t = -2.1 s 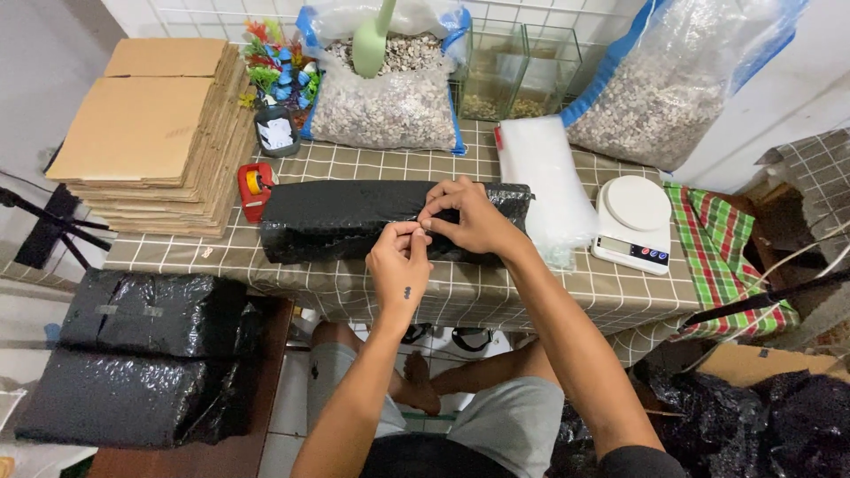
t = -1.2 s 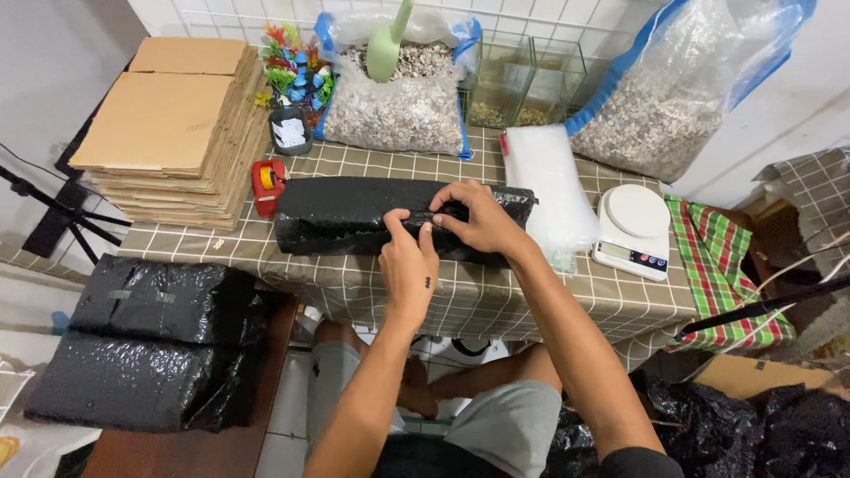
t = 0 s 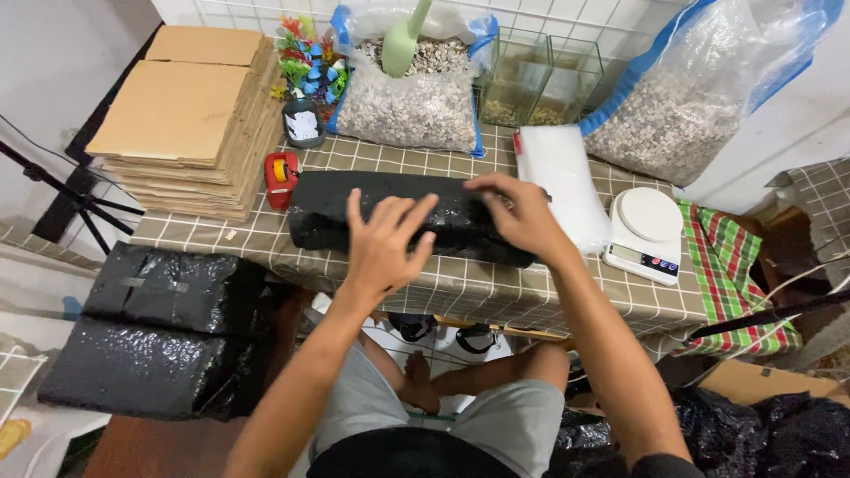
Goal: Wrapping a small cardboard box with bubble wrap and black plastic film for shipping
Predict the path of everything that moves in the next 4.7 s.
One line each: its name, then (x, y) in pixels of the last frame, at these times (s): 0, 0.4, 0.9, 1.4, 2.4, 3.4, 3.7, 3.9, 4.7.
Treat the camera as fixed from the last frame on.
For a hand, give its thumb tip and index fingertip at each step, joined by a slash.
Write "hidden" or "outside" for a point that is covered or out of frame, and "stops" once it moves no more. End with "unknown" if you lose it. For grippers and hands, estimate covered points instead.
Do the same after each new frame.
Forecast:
long box wrapped in black bubble wrap: (417, 215) (420, 217) (420, 217) (417, 212) (417, 220) (415, 215) (419, 213) (421, 193) (443, 290)
left hand: (430, 233)/(435, 199) (302, 269)/(272, 253) (340, 243)/(278, 205) (312, 223)/(279, 191) (300, 239)/(286, 223) (382, 331)/(383, 322) (378, 335)/(378, 321) (371, 336)/(365, 315) (401, 309)/(368, 270)
right hand: (485, 194)/(467, 187) (580, 259)/(584, 248) (538, 293)/(570, 261) (545, 251)/(558, 236) (549, 269)/(557, 246) (392, 256)/(387, 174) (411, 250)/(397, 162) (425, 209)/(423, 130) (461, 237)/(436, 267)

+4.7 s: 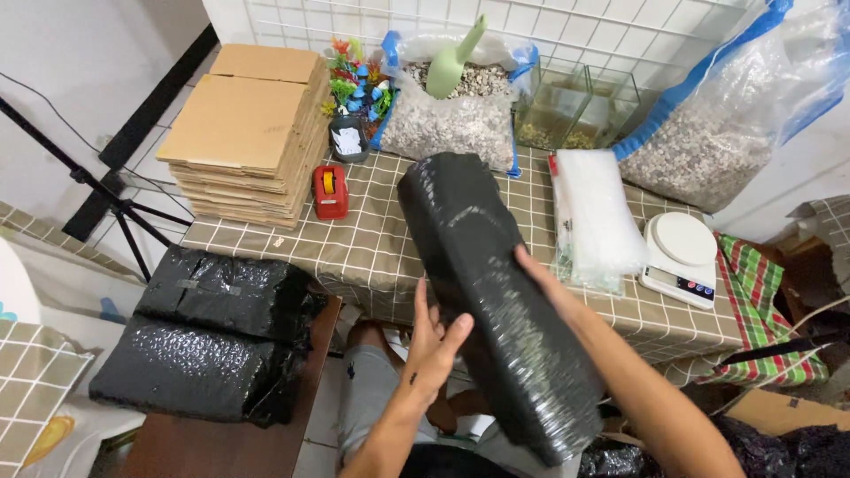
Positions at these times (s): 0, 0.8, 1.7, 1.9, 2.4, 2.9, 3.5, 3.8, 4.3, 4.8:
long box wrapped in black bubble wrap: (497, 303) (470, 286) (483, 311) (477, 310) (482, 290) (470, 250) (492, 292) (483, 254) (476, 202) (480, 205)
left hand: (464, 318)/(420, 281) (474, 316)/(438, 278) (460, 343)/(461, 306) (436, 334)/(464, 312) (460, 319)/(452, 278) (430, 298)/(421, 251) (456, 261)/(471, 270) (441, 225)/(463, 235) (451, 172)/(459, 182) (481, 177)/(444, 178)
right hand: (515, 252)/(485, 281) (472, 356)/(493, 269) (512, 337)/(504, 263) (499, 342)/(495, 265) (486, 303)/(499, 230) (486, 332)/(508, 234) (544, 241)/(508, 272) (633, 273)/(583, 221) (543, 274)/(544, 244) (495, 302)/(549, 241)

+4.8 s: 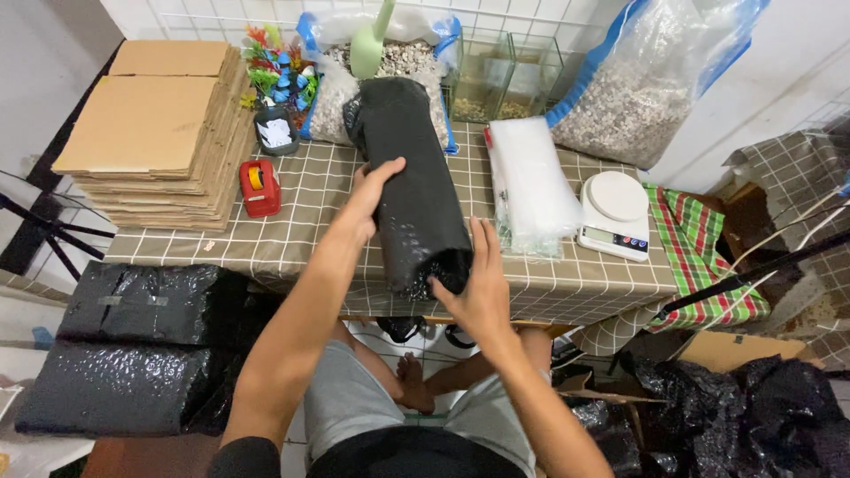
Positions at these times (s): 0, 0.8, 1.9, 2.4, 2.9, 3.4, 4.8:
long box wrapped in black bubble wrap: (412, 186) (380, 216) (383, 236) (385, 234) (380, 216) (380, 204) (381, 201)
left hand: (410, 158)/(379, 163) (383, 188)/(337, 192) (368, 310)/(380, 286) (368, 321)/(354, 308) (380, 287)/(365, 288) (391, 291)/(354, 280) (398, 293)/(381, 281)
right hand: (435, 281)/(476, 214) (442, 305)/(461, 291) (455, 291)/(461, 290) (456, 309)/(438, 297) (426, 280)/(453, 301) (422, 272)/(438, 278) (439, 284)/(443, 270)

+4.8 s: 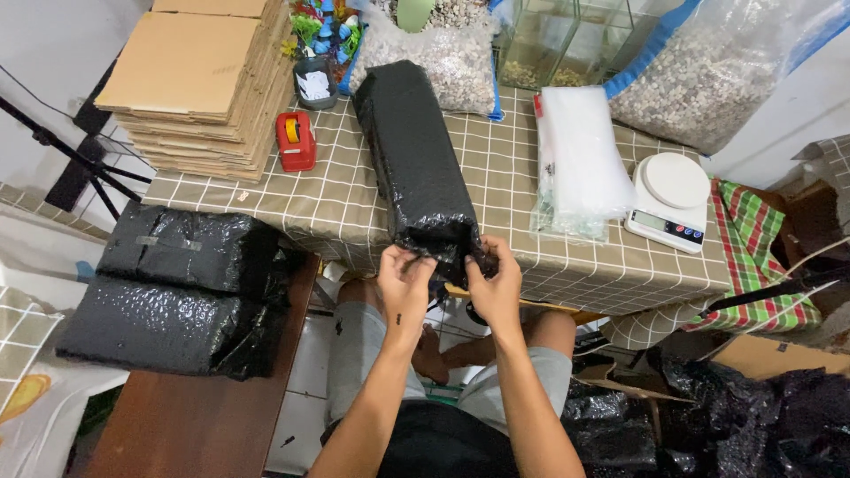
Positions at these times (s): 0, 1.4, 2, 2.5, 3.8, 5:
long box wrapped in black bubble wrap: (417, 166) (423, 156) (413, 148) (417, 154) (465, 139) (466, 122)
left hand: (426, 264)/(410, 250) (453, 228)/(430, 205) (471, 207)/(437, 194) (473, 247)/(527, 168) (475, 143)/(460, 101) (468, 99)/(480, 74)
right hand: (470, 258)/(476, 244) (446, 261)/(485, 234) (449, 229)/(496, 197) (465, 233)/(511, 197) (501, 128)/(495, 117) (502, 86)/(495, 61)

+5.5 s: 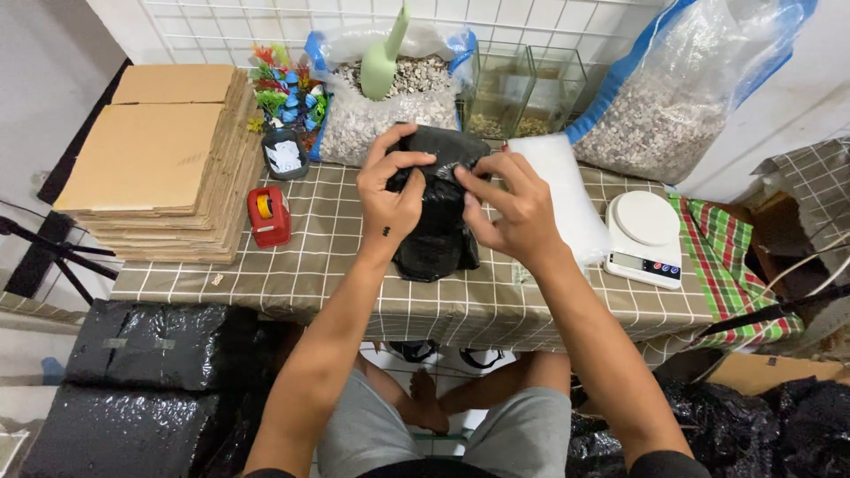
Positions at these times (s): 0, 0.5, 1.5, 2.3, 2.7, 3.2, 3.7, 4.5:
strip of clear tape: hidden hidden hidden hidden hidden hidden (280, 244) (453, 211)
left hand: (414, 164)/(433, 158) (447, 172)/(435, 179) (382, 156)/(372, 121) (283, 226)/(274, 234) (269, 208)/(268, 220) (264, 228)/(271, 229) (273, 233)/(277, 236) (444, 211)/(454, 201)
right hand: (469, 189)/(458, 176) (493, 176)/(487, 172) (429, 226)/(442, 177) (433, 230)/(449, 182) (432, 231)/(450, 182) (431, 228)/(449, 178) (434, 226)/(451, 177) (442, 229)/(456, 182)

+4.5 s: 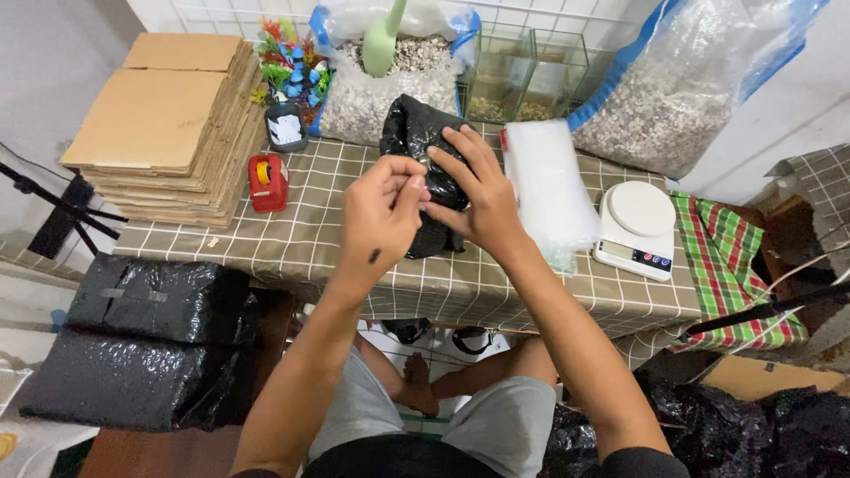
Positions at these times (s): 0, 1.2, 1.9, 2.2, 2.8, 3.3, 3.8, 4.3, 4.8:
long box wrapped in black bubble wrap: (425, 173) (429, 176) (426, 178) (426, 178) (432, 173) (437, 199) (433, 226) (418, 216) (412, 229)
strip of clear tape: (424, 179) (426, 162) (426, 165) hidden hidden hidden hidden hidden hidden
left hand: (415, 179)/(425, 170) (431, 168)/(406, 149) (433, 179)/(399, 136) (410, 172)/(366, 130) (424, 248)/(398, 185) (403, 254)/(392, 200) (388, 246)/(414, 245) (395, 259)/(408, 248) (376, 292)/(351, 244)
right hand: (417, 200)/(430, 152) (418, 204)/(438, 146) (416, 203)/(439, 174) (420, 212)/(443, 166) (426, 223)/(446, 161) (443, 130)/(456, 150) (417, 217)/(436, 181) (407, 279)/(414, 204) (428, 310)/(438, 288)

